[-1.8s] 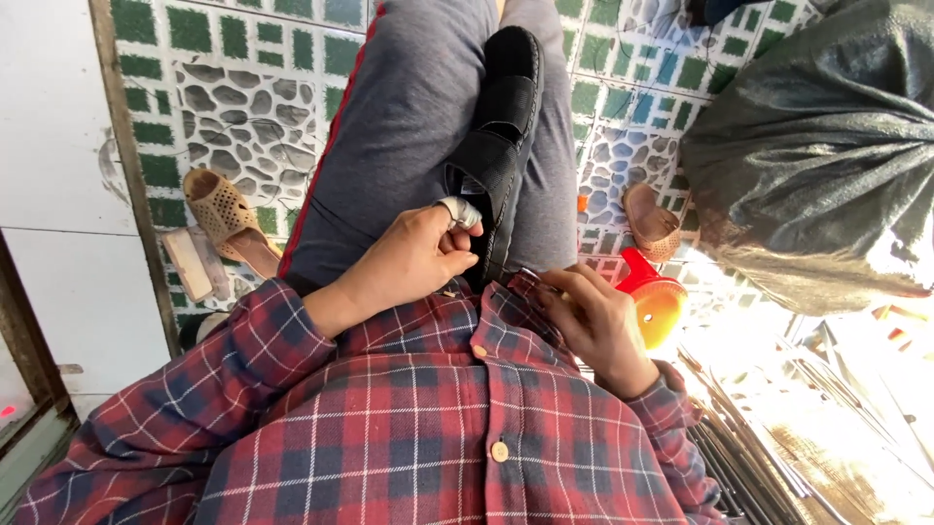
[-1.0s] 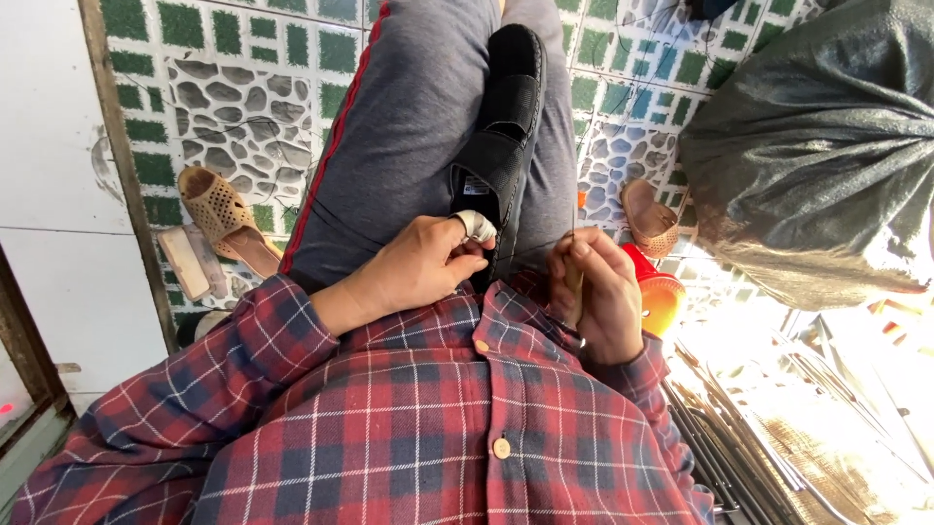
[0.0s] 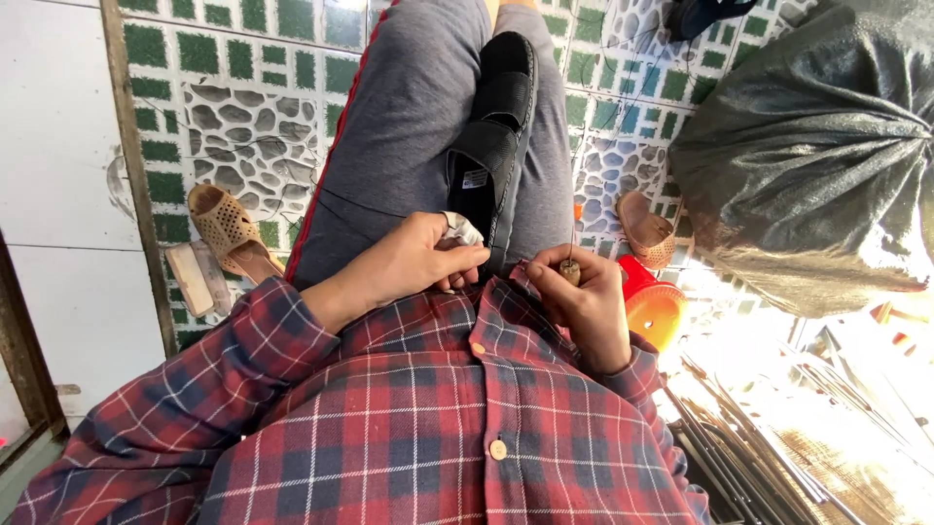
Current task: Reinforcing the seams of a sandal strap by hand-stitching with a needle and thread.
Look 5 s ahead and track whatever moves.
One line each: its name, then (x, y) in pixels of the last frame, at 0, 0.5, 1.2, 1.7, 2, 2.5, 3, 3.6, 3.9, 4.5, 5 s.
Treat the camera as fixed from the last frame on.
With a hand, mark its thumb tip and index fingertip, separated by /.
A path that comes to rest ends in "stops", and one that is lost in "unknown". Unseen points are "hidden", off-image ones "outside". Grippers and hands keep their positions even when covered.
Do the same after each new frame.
black sandal: (493, 146) (488, 144) (486, 147) (485, 153) (494, 162) (482, 159) stops
wooden-handled stitching awl: (569, 268) (572, 266) (505, 274) (827, 219) (725, 235) (538, 266) (534, 277) (567, 290) (528, 303) (491, 250) (495, 254)
black thread: (508, 262) (512, 255) (475, 261) (576, 234) (556, 238) (512, 245) (513, 216) (433, 243) (448, 238) (378, 122) (378, 122)
left hand: (481, 258)/(480, 260) (483, 247)/(475, 263) (470, 247)/(464, 257) (455, 231)/(453, 227) (467, 255)/(462, 253) (451, 260)/(459, 256) (530, 111)/(530, 123) (165, 125)/(202, 111) (185, 119)/(191, 91) (454, 270)/(448, 211) (478, 285)/(475, 210)
right hand: (532, 270)/(537, 269) (526, 265)/(533, 261) (508, 295)/(502, 275) (880, 169)/(872, 146) (657, 238)/(664, 206) (500, 279)/(503, 269) (501, 289)/(500, 287) (544, 294)/(547, 242) (548, 308)/(527, 273) (509, 274)/(488, 241) (512, 271)/(488, 244)

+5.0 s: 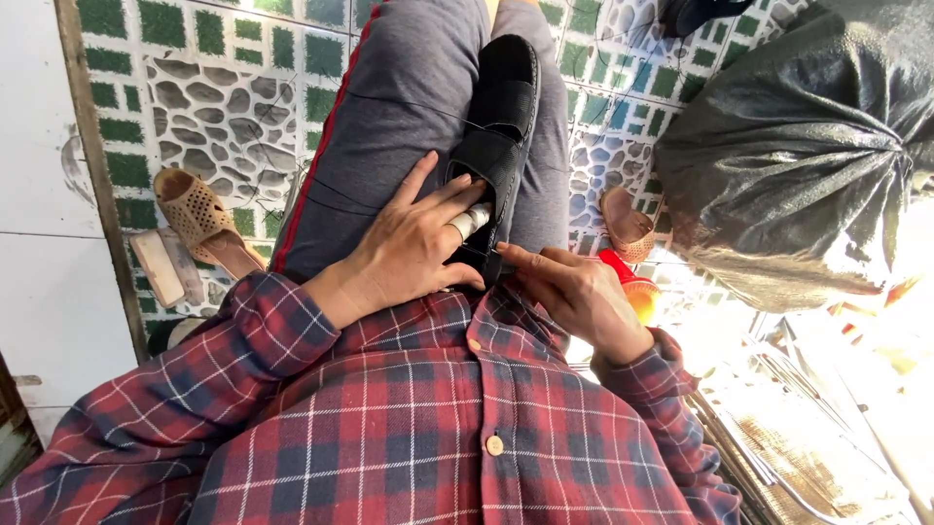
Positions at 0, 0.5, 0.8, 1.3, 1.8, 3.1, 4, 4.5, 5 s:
black sandal: (493, 149) (493, 152) (494, 148) (519, 145) (529, 134) (502, 134) (519, 130) (530, 139) (532, 139)
wooden-handled stitching awl: (504, 257) (503, 263) (498, 259) (498, 264) (495, 251) (522, 265) (528, 287) (657, 239) (602, 251)
black thread: (394, 105) (394, 105) (394, 105) (394, 105) (394, 105) (492, 253) (489, 261) (552, 232) (540, 249)
left hand: (482, 286)/(485, 207) (484, 288)/(489, 217) (485, 283)/(489, 213) (472, 280)/(484, 222) (476, 268)/(477, 217) (477, 249)/(460, 246) (492, 253)/(459, 264) (467, 231)/(441, 250) (469, 232)/(471, 234)
right hand: (520, 275)/(498, 246) (530, 277)/(497, 254) (514, 278)/(491, 252) (512, 285)/(491, 255) (507, 272)/(490, 243) (547, 283)/(525, 255) (498, 299)/(499, 275) (648, 253)/(640, 249) (611, 221)/(646, 204)

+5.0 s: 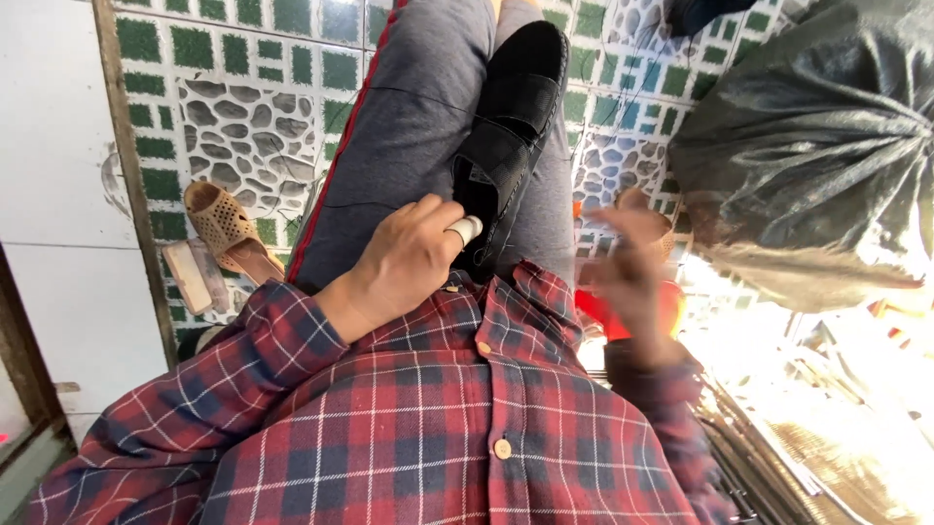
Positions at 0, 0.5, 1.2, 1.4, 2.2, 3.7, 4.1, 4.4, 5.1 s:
wooden-handled stitching awl: (591, 244) (535, 260) (556, 264) (564, 252) (499, 240) (486, 249) (562, 283) (544, 282) (514, 290)
black thread: (533, 248) (497, 235) (512, 266) (452, 229) (390, 99) (467, 250) (505, 264) (500, 271) (490, 274)
left hand: (456, 235)/(459, 237) (463, 194)/(468, 213) (487, 276)/(503, 257) (307, 157)/(324, 157) (479, 271)/(462, 211) (463, 252)/(451, 250) (478, 254)/(460, 255) (481, 269)/(463, 279) (483, 272)/(476, 280)
right hand: (598, 214)/(629, 193) (500, 265)/(501, 263) (528, 274)/(521, 266) (548, 264)/(543, 221) (518, 264)/(497, 232) (524, 272)/(497, 245) (539, 295)/(539, 267) (501, 293)/(508, 286) (488, 305)/(500, 295)

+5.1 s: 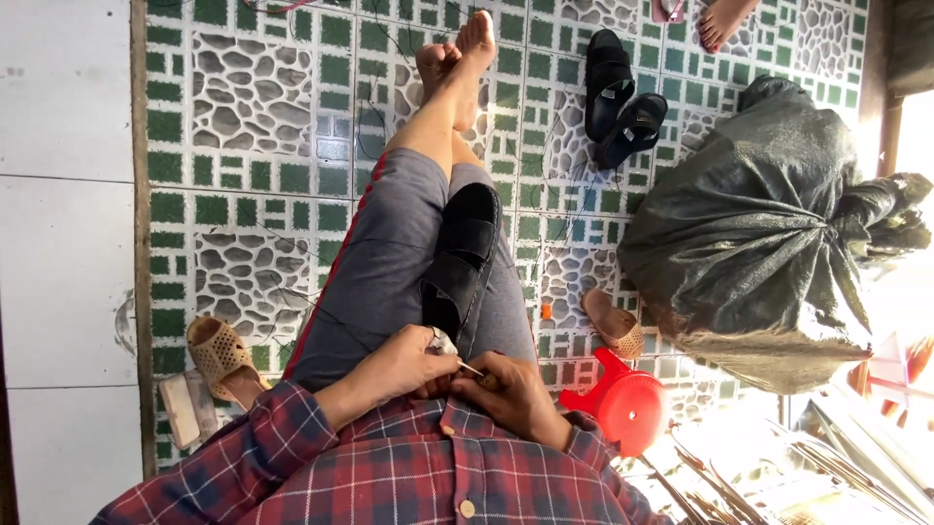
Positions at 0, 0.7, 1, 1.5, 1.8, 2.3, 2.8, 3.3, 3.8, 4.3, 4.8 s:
wooden-handled stitching awl: (479, 373) hidden hidden hidden hidden (485, 342) (493, 352) (527, 348) (584, 327) (469, 323) (469, 327)
black thread: (458, 362) (487, 324) (497, 326) (499, 339) (501, 337) (458, 335) (470, 316) (486, 343) (440, 314) (357, 284) (357, 284)
left hand: (452, 361)/(448, 369) (433, 336)/(428, 350) (439, 329)/(430, 335) (348, 333)/(362, 328) (252, 290)/(245, 254) (442, 356)/(432, 353) (497, 268)/(489, 274) (463, 351)/(482, 333) (56, 236)/(68, 205) (456, 350)/(435, 307) (455, 355)/(442, 311)
right hand: (459, 388)/(468, 379) (631, 288)/(606, 284) (649, 300)/(639, 280) (651, 309)/(658, 302) (715, 342)/(707, 311) (468, 347)/(472, 340) (465, 362)/(466, 358) (500, 363)/(497, 359) (598, 321)/(571, 305) (481, 352)/(467, 319) (493, 350)/(471, 322)

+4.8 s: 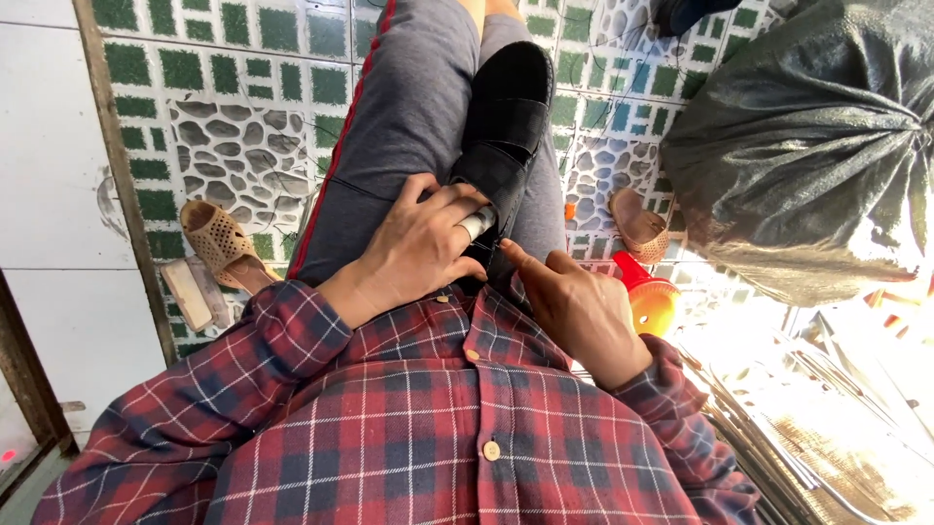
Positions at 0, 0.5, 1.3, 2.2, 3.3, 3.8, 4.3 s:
wooden-handled stitching awl: (504, 248) (499, 251) (496, 257) (524, 297) hidden hidden hidden
black thread: (365, 190) (365, 190) (478, 253) (500, 273) (533, 256) (516, 256) (543, 243)
left hand: (484, 279)/(473, 226) (480, 276)/(459, 243) (477, 268)/(463, 267) (496, 268)/(480, 276) (459, 256)/(444, 277) (468, 259)/(447, 279) (464, 254)/(462, 246)
right hand: (530, 278)/(507, 242) (517, 275)/(497, 248) (522, 281)/(498, 255) (494, 299)/(496, 286) (654, 270)/(638, 255) (591, 242)/(573, 235) (815, 230)/(790, 208)

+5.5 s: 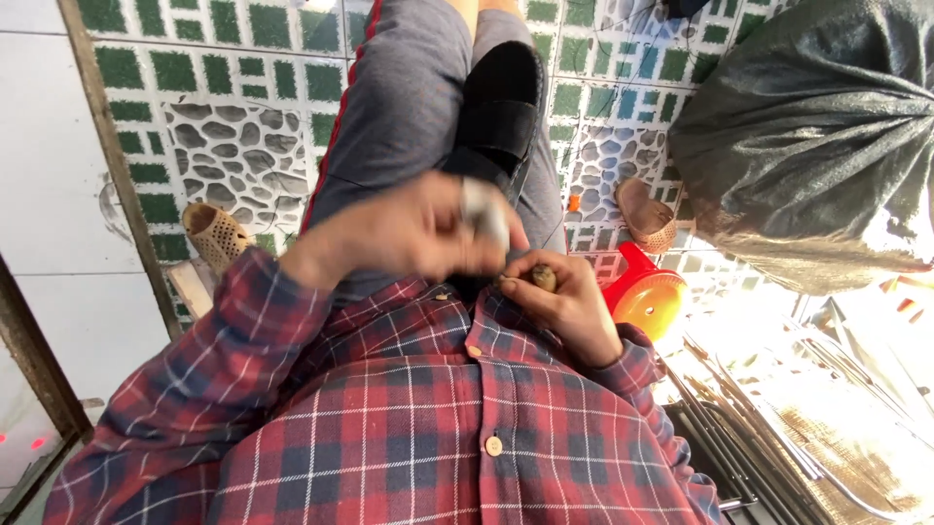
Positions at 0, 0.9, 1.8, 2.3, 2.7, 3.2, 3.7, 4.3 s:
black sandal: (495, 146) (495, 150) (487, 143) (477, 141) (482, 142) (477, 150) (485, 144) (483, 141)
wooden-handled stitching awl: (543, 274) (505, 239) (495, 237) (487, 231) (487, 231) (551, 263) stops
black thread: (518, 255) (463, 239) (463, 239) (471, 243) (470, 225) (499, 248) (502, 240) (498, 248)
left hand: (498, 256)/(512, 245) (471, 262)/(438, 224) (487, 270)/(465, 221) (463, 260)/(446, 262) (462, 232)/(448, 234) (473, 236)/(451, 235) (473, 257)/(458, 255) (480, 243)/(476, 239)
right hand: (507, 289)/(506, 285) (516, 273)/(502, 234) (509, 255)/(489, 229) (503, 249)/(485, 229) (509, 252)/(484, 229) (572, 283)/(553, 260) (518, 263)/(523, 251) (506, 265)/(516, 257)

